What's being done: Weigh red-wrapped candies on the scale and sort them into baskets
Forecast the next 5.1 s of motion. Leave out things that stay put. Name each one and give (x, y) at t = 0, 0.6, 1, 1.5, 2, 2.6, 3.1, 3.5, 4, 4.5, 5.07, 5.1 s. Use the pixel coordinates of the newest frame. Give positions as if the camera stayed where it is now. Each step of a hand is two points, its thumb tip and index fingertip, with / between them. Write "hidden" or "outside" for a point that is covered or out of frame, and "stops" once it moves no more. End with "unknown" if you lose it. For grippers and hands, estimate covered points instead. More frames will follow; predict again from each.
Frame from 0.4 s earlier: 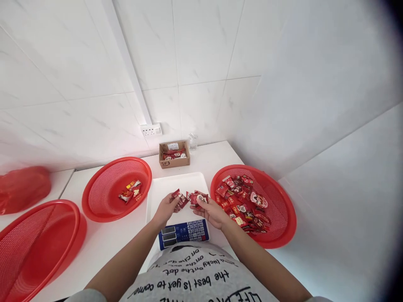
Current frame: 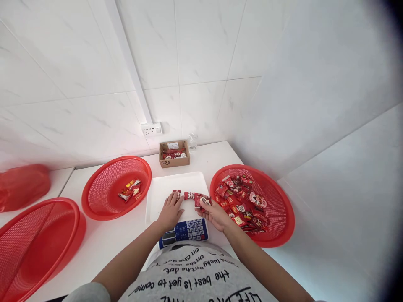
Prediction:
handful of red candies: (202, 202) (214, 204) (216, 204) (213, 206) (192, 194) (195, 195) (229, 199) hidden hidden hidden hidden hidden
left hand: (181, 209)/(184, 196) (175, 202)/(172, 192) (190, 208)/(190, 194) (184, 211)/(189, 205) (178, 210)/(177, 196) (181, 206)/(179, 192) (186, 206)/(186, 194) (183, 208)/(180, 189) (184, 199)/(180, 188) (184, 209)/(181, 191) (184, 202)/(179, 189) (184, 201)/(179, 189)
right hand: (199, 200)/(199, 200) (212, 204)/(212, 204) (213, 204)/(214, 203) (210, 205)/(211, 204) (192, 192)/(190, 191) (195, 192)/(192, 193) (229, 196)/(228, 196) (216, 209)/(219, 197) (214, 212)/(216, 200) stops

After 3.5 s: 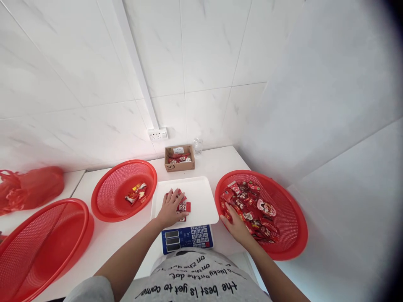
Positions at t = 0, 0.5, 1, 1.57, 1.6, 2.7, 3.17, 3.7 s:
left hand: (188, 213)/(185, 194) (189, 204)/(185, 192) (189, 214)/(186, 195) (189, 206)/(184, 193) (189, 206)/(184, 193) (99, 212)/(100, 209) (97, 214)/(98, 210) (97, 214)/(93, 211)
right hand: (222, 215)/(224, 203) (219, 219)/(221, 207) (219, 218)/(221, 206) (219, 218)/(221, 207) (219, 218)/(221, 207) (221, 216)/(224, 210) stops

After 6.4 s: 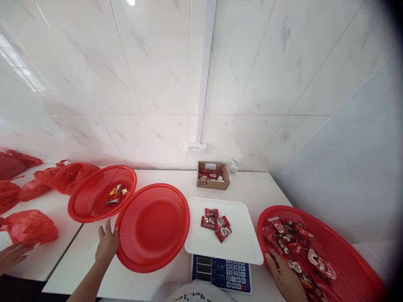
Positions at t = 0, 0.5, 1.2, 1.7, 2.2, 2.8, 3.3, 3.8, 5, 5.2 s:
red plastic basket: (103, 193) (99, 199) (90, 216) stops
red plastic basket: (153, 226) (153, 226) (153, 226) (153, 201) (152, 208) stops
bunch of dark red candy packets: (216, 224) (216, 224) (216, 224) (216, 224) (216, 224) (221, 224) (218, 224) (222, 225) (216, 216) (211, 215)

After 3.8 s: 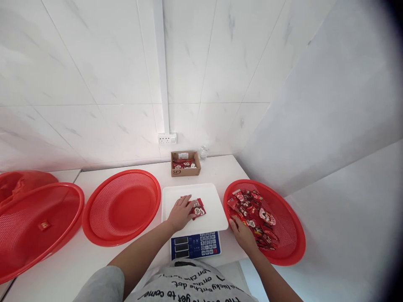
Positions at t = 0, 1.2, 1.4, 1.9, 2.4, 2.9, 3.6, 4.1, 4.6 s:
bunch of dark red candy packets: (196, 208) (190, 201) (185, 201) (145, 201) (132, 212) stops
left hand: (195, 216)/(197, 203) (191, 198)/(192, 200) (183, 193)/(186, 198) (147, 193)/(147, 196) (177, 211)/(179, 201) (162, 204)/(168, 198) (172, 214)/(169, 204) (176, 224)/(172, 213) (183, 226)/(179, 215)
right hand: (231, 221)/(230, 218) (231, 221)/(230, 218) (232, 220)/(230, 218) (231, 222)/(230, 219) (232, 221)/(230, 218) (232, 221)/(230, 218) (249, 208)/(255, 200) (236, 219)/(232, 213) (254, 245)/(247, 218)

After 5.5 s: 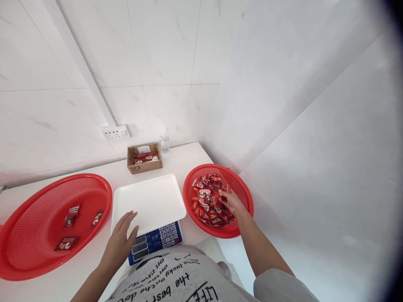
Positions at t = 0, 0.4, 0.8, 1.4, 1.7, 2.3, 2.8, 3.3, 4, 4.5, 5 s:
bright red candy packet: hidden hidden (190, 211) (164, 221) (163, 222) (151, 210) (142, 206) stops
left hand: (136, 226)/(136, 214) (138, 226)/(139, 214) (159, 217)/(161, 210) (163, 214)/(164, 217) (163, 215)/(162, 221) (152, 213)/(152, 211) (144, 218)/(138, 211) (146, 221)/(142, 215) (148, 223)/(145, 219) (148, 226)/(146, 221) (145, 229)/(144, 224)
right hand: (218, 190)/(221, 186) (218, 188)/(217, 189) (185, 206)/(187, 213) (162, 225)/(167, 233) (161, 228)/(169, 236) (179, 208)/(179, 214) (202, 212)/(200, 202) (196, 212)/(190, 202) (208, 210)/(207, 207) (204, 217)/(203, 214) (207, 216)/(203, 208)

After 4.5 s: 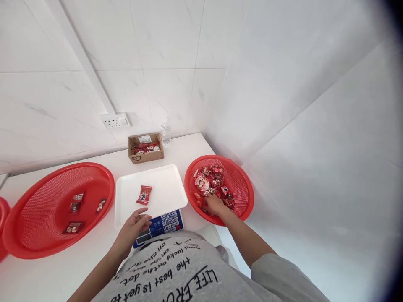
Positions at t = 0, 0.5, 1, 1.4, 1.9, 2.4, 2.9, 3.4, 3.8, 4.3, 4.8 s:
small red candy: hidden hidden hidden (171, 194) (152, 190) stops
orange-red candy: hidden hidden hidden (179, 196) (174, 185) stops
red candy with round logo: hidden hidden hidden hidden hidden hidden (190, 185) (152, 203) stops
red candy with white label: hidden hidden hidden hidden hidden hidden (198, 184) (176, 189) (178, 194) (166, 201) (166, 201)
left hand: (150, 214)/(149, 209) (148, 216)/(147, 212) (138, 220)/(140, 216) (139, 220)/(142, 216) (138, 222)/(141, 218) (137, 219)/(139, 216) (138, 219)/(140, 215) (130, 220)/(133, 217) (130, 217)/(134, 213) (94, 211)/(87, 200) (26, 236)/outside
right hand: (205, 207)/(204, 204) (207, 206)/(204, 198) (211, 201)/(209, 201) (173, 190)/(176, 189) (198, 186)/(197, 181) (208, 209)/(208, 202) (189, 186)/(194, 178) (167, 189)/(172, 185) (173, 191)/(177, 190) (185, 186)/(187, 186) (186, 190)/(187, 189)

